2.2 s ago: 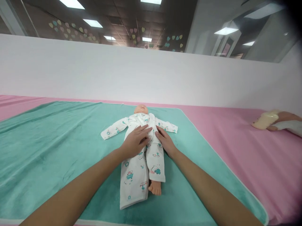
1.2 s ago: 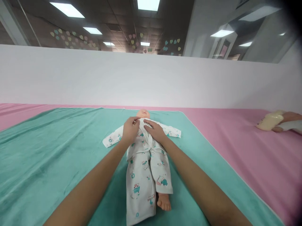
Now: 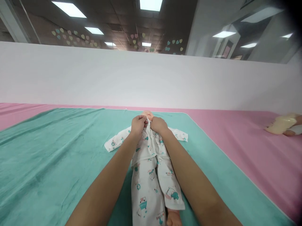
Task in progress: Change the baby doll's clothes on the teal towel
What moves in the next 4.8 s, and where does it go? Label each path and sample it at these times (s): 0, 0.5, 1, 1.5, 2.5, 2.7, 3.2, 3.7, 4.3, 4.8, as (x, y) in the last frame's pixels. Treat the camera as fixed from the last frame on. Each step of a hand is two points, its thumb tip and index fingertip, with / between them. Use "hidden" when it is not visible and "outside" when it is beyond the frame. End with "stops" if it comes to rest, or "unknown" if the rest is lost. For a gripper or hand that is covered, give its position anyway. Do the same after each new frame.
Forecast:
left hand: (146, 118)/(147, 118) (148, 119)/(148, 120) (149, 122)/(149, 123) (149, 121)/(150, 122) (149, 124)/(152, 122) (148, 124)/(151, 121) (148, 125)/(149, 120) (148, 124)/(148, 119) (147, 124)/(149, 122) (149, 122)/(150, 126)
right hand: (150, 123)/(151, 123) (149, 117)/(151, 122) (150, 118)/(153, 123) (151, 119)/(152, 123) (151, 124)/(152, 118) (154, 122)/(153, 119) (152, 124)/(149, 120) stops

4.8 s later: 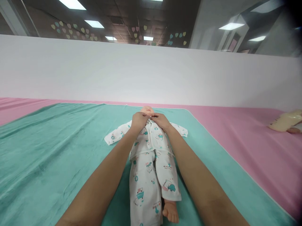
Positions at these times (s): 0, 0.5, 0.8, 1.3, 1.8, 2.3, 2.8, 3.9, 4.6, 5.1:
left hand: (148, 117)/(149, 120) (148, 119)/(149, 115) (147, 120)/(148, 115) (145, 119)/(148, 115) (147, 118)/(150, 116) (148, 118)/(151, 116) (146, 119)/(150, 116) (144, 118)/(148, 117) (148, 122)/(150, 123) (149, 125)/(149, 126)
right hand: (150, 118)/(148, 118) (150, 118)/(150, 117) (150, 119)/(150, 117) (150, 119)/(150, 117) (150, 118)/(151, 117) (150, 119)/(151, 116) (151, 118)/(152, 116) (155, 119)/(150, 119) (154, 127)/(153, 127) (154, 125)/(154, 127)

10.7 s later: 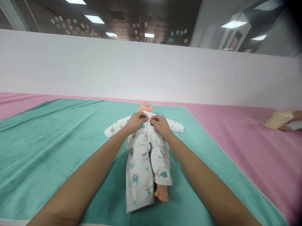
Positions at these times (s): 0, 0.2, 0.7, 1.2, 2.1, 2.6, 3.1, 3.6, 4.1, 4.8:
left hand: (149, 119)/(148, 120) (148, 118)/(148, 120) (146, 118)/(147, 120) (145, 129)/(147, 128) (146, 128)/(147, 131) (146, 128)/(146, 133) (145, 129)/(147, 132) (146, 129)/(147, 133) (146, 126)/(148, 128) (148, 130)/(148, 129)
right hand: (151, 121)/(150, 121) (151, 120)/(150, 121) (149, 123)/(148, 123) (148, 132)/(150, 130) (152, 129)/(152, 133) (151, 129)/(149, 130) (151, 129)/(150, 128) (149, 130)/(148, 128) (149, 130)/(151, 127) (151, 129)/(151, 129)

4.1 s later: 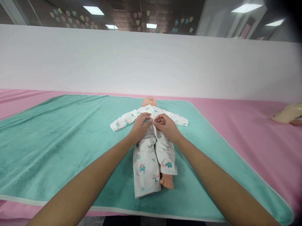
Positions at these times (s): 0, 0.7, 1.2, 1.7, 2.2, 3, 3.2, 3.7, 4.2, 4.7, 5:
left hand: (151, 120)/(153, 121) (153, 123)/(153, 122) (153, 121)/(152, 122) (153, 121)/(152, 121) (153, 123)/(153, 119) (152, 122)/(152, 120) (152, 123)/(152, 119) (152, 123)/(150, 119) (148, 121)/(150, 118) (146, 107)/(147, 105) (147, 104)/(149, 105)
right hand: (154, 123)/(156, 120) (156, 122)/(156, 122) (156, 121)/(156, 121) (156, 122)/(154, 121) (154, 126)/(154, 121) (155, 124)/(151, 123) (156, 124)/(151, 122) (157, 123)/(153, 121) (159, 123)/(152, 121) (156, 108)/(154, 108) (148, 106)/(152, 109)

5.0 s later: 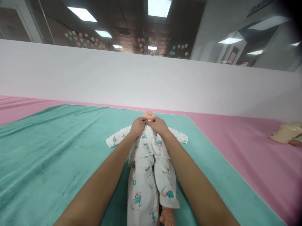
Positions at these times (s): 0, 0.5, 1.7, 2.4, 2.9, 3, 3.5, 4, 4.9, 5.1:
left hand: (147, 120)/(149, 121) (149, 122)/(150, 121) (149, 121)/(151, 120) (149, 121)/(150, 121) (149, 121)/(149, 121) (150, 121)/(149, 121) (148, 122)/(146, 119) (148, 121)/(149, 120) (145, 134)/(151, 130) (151, 159)/(160, 155)
right hand: (148, 122)/(151, 125) (152, 126)/(152, 124) (151, 122)/(151, 121) (151, 123)/(150, 121) (150, 124)/(149, 122) (150, 124)/(149, 122) (151, 123)/(148, 120) (153, 123)/(149, 123) (167, 144)/(163, 139) (165, 148)/(161, 146)

